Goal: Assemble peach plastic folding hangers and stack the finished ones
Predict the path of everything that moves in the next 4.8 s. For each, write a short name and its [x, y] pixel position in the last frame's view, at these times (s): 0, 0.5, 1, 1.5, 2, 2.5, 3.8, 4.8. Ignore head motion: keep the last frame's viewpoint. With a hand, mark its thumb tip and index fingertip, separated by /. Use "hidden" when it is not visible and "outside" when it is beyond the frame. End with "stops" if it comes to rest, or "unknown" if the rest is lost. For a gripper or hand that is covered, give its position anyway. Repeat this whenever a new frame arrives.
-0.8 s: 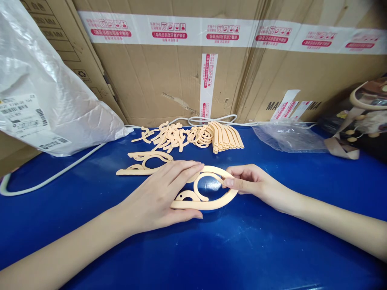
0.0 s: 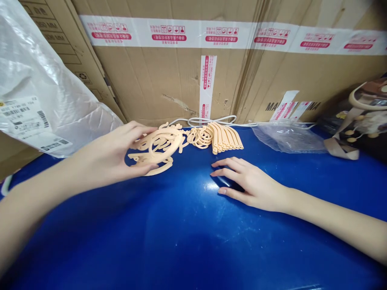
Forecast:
folded peach plastic hanger: [157, 146] [147, 157] [149, 161] [150, 161] [150, 161] [150, 161] [148, 161] [147, 162]
left hand: [157, 162]/[158, 132] [142, 165]/[148, 145] [145, 166]/[152, 149] [145, 167]/[154, 150] [145, 166]/[153, 150] [143, 171]/[153, 152] [121, 170]/[138, 141] [128, 156]/[132, 151]

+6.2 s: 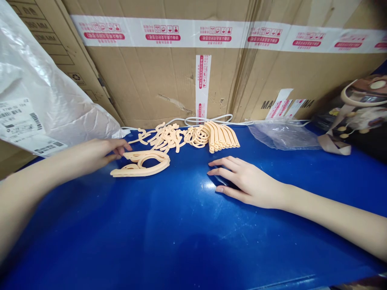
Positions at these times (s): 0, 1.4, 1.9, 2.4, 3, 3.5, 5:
long curved peach hanger arm: hidden [229, 135] [229, 135] [231, 132] [244, 127] [243, 143] [203, 188]
long curved peach hanger arm: hidden [233, 134] [233, 134] [234, 131] [245, 125] [244, 132] [204, 182]
right hand: [218, 191]/[208, 177] [217, 191]/[209, 177] [236, 145]/[231, 141] [239, 144]/[239, 138] [258, 128]/[256, 124] [260, 140]/[257, 137] [216, 194]/[213, 185]

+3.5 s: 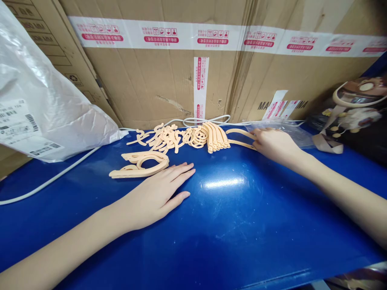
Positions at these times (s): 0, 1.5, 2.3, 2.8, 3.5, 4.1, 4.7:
long curved peach hanger arm: [241, 143] [203, 187] [202, 193] [203, 194] [205, 194] stops
long curved peach hanger arm: [241, 132] [204, 181] [203, 187] stops
peach plastic hanger hook: hidden hidden hidden hidden [201, 134] [195, 120] [184, 166]
right hand: [257, 140]/[254, 137] [215, 193]/[212, 185] [216, 200]/[223, 192] [215, 192]/[214, 177] [204, 135]/[203, 137] [201, 131]/[200, 134] [196, 175]/[196, 178]

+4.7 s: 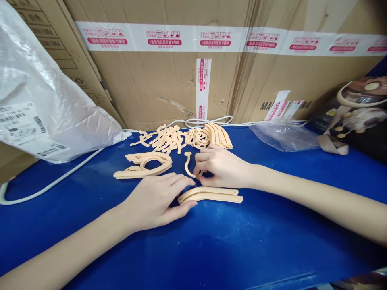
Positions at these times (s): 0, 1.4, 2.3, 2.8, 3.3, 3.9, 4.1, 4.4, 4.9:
peach plastic hanger hook: [187, 167] [187, 176] stops
pair of short peach hanger connectors: [143, 139] [143, 139] [143, 139] [142, 137] [143, 136] [188, 142] [214, 168] [210, 173] [209, 183]
left hand: [193, 200]/[191, 190] [187, 185]/[187, 185] [155, 148]/[157, 145] [151, 140]/[139, 139] [150, 125]/[148, 122] [186, 149]/[182, 161] [204, 177]/[205, 186] [204, 177]/[206, 177] [205, 177]/[204, 183]
right hand: [199, 176]/[199, 179] [205, 175]/[205, 174] [222, 177]/[218, 177] [221, 177]/[217, 177] [223, 177]/[218, 177] [225, 174]/[218, 153] [231, 178]/[225, 148] [226, 174]/[220, 174] [222, 196]/[218, 195]

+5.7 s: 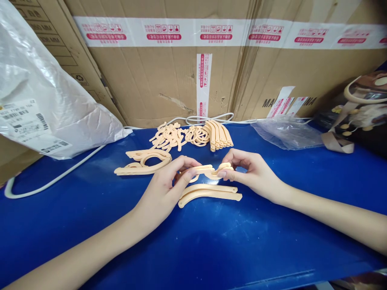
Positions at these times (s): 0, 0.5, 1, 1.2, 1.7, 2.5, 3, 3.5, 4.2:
pair of short peach hanger connectors: [212, 171] [213, 169] [216, 170] [216, 170] [214, 168] [222, 150] [230, 155] [221, 161] [216, 161]
left hand: [197, 170]/[201, 171] [198, 170]/[204, 168] [196, 178]/[211, 165] [198, 178]/[213, 164] [198, 175]/[208, 168] [203, 177]/[205, 159] [195, 174]/[201, 167] [196, 175]/[201, 169] [191, 174]/[197, 168]
right hand: [218, 174]/[224, 173] [216, 180]/[218, 174] [217, 177]/[223, 174] [218, 177]/[224, 173] [218, 174]/[219, 173] [227, 152]/[223, 155] [228, 149]/[228, 154] [221, 157]/[213, 155] [228, 168]/[222, 164]

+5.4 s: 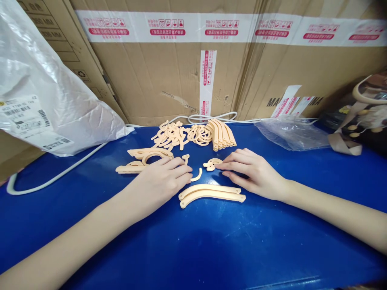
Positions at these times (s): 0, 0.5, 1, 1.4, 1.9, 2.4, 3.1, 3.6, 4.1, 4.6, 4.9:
long curved peach hanger arm: [212, 194] [212, 194] [212, 194] [212, 194] [212, 194] [214, 197] [208, 204] [181, 173] [190, 183] [192, 182] [193, 180]
peach plastic hanger hook: [191, 175] [196, 169] [222, 203] [222, 178] [223, 168] [224, 162] [226, 168] [221, 158] [220, 166] stops
left hand: [187, 178]/[190, 180] [196, 184]/[197, 181] [217, 231]/[220, 223] [201, 205]/[215, 200] [198, 202]/[187, 200] [198, 198]/[188, 203] [202, 187]/[196, 192] [193, 170]/[189, 179] [197, 184]/[193, 190] [199, 184]/[199, 186] [199, 182]/[201, 183]
right hand: [226, 174]/[215, 169] [228, 177]/[215, 167] [224, 190]/[213, 185] [227, 175]/[223, 173] [229, 164]/[230, 169] [224, 167]/[226, 172] [223, 178]/[227, 178] [218, 167]/[214, 146] [219, 169]/[219, 163] [219, 168]/[224, 168] [218, 167]/[217, 167]

